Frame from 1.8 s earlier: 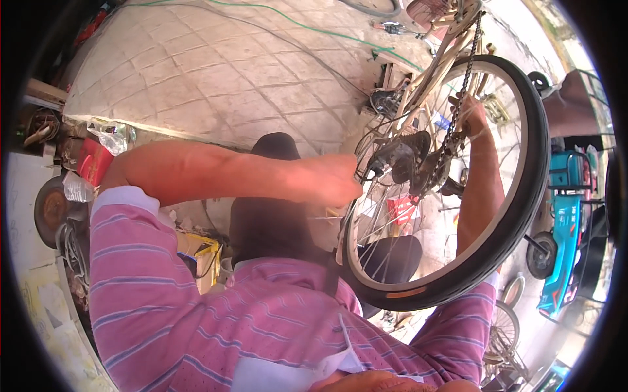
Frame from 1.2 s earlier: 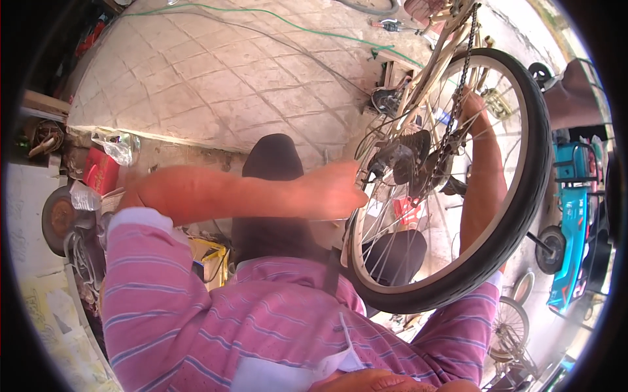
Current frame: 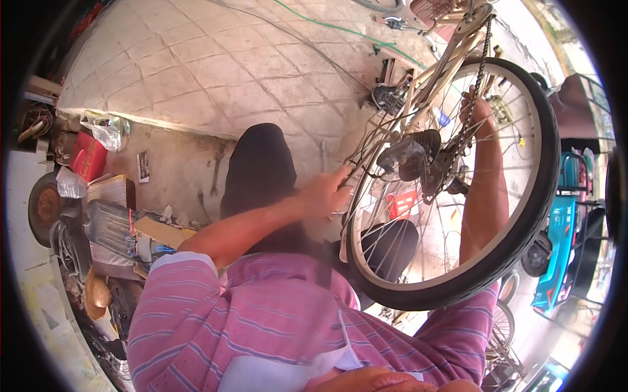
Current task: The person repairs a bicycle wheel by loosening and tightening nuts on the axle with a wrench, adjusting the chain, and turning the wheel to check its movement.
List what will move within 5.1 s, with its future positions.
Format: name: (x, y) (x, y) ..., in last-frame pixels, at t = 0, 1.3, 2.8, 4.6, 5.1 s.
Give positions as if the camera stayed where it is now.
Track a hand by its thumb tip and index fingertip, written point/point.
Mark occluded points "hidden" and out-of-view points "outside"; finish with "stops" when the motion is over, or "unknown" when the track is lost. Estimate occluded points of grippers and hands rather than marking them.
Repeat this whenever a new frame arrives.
left hand: (347, 188)/(352, 171) (360, 206)/(352, 171) (352, 191)/(360, 183) (349, 189)/(352, 168) (346, 183)/(351, 158)

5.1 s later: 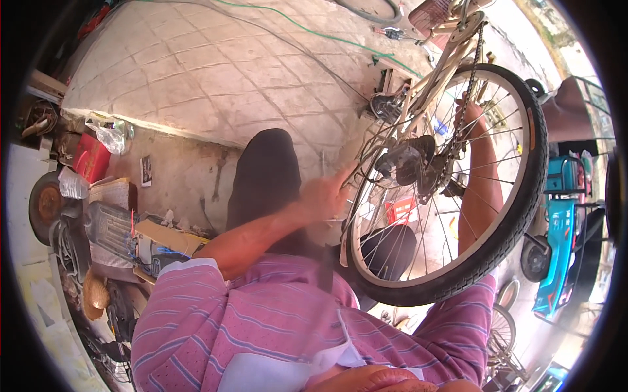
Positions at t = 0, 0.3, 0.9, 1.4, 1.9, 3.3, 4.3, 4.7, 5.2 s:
metal ring wrench: (348, 178) (345, 175) (356, 178) (353, 188) (348, 186) (364, 183) (355, 186) (351, 190) (354, 192)
left hand: (346, 187)/(351, 162) (340, 186)/(345, 159) (357, 200)/(353, 169) (352, 203)/(354, 185) (349, 199)/(350, 174) (360, 198)/(362, 161) (357, 200)/(355, 188) (356, 204)/(357, 187) (358, 205)/(360, 189)
right hand: (457, 93)/(455, 99) (459, 94)/(456, 102) (465, 91)/(457, 101) (460, 94)/(456, 106) (456, 91)/(454, 104) (459, 93)/(455, 102) (460, 100)/(454, 91) (454, 104)/(456, 108) (458, 106)/(459, 101)

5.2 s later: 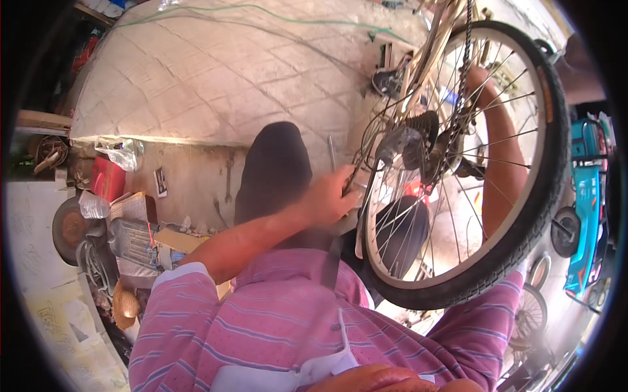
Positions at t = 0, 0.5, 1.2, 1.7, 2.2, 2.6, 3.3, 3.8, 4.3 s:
metal ring wrench: (351, 178) (354, 173) (331, 129) (304, 125) (321, 87) (446, 67) (521, 311) (486, 257) (478, 252)
bicycle rear wheel: (463, 164) (463, 164) (463, 164) (463, 164) (463, 164) (463, 164) (514, 180) (475, 170) (470, 165)
left hand: (357, 191)/(358, 174) (359, 189)/(361, 173) (337, 160)/(343, 158) (315, 155)/(321, 152) (333, 125)/(344, 123) (421, 182)/(448, 188) (490, 329)/(526, 305) (422, 66)/(422, 60) (417, 63)/(415, 48)
right hand: (457, 69)/(457, 64) (453, 57)/(455, 71) (457, 52)/(457, 68) (540, 95)/(514, 68) (402, 275)/(391, 262) (457, 263)/(454, 246) (452, 328)/(470, 308) (426, 286)/(467, 251) (425, 289)/(456, 245)

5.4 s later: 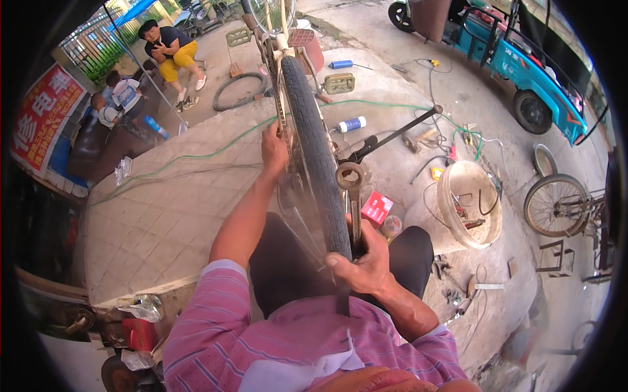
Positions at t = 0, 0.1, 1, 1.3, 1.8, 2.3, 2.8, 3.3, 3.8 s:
metal ring wrench: (354, 208) (365, 208) (355, 201) (354, 200) (346, 189) (343, 184) (340, 181) (346, 190) (349, 189)
bicycle rear wheel: (314, 167) (321, 169) (306, 180) stops
right hand: (328, 256)/(342, 217) (347, 251)/(350, 219) (366, 204)/(361, 208) (357, 198)/(347, 210) (356, 192)/(345, 206) (350, 183)/(341, 195) (348, 183)/(340, 191) (351, 192)/(348, 210) (357, 190)/(348, 212)

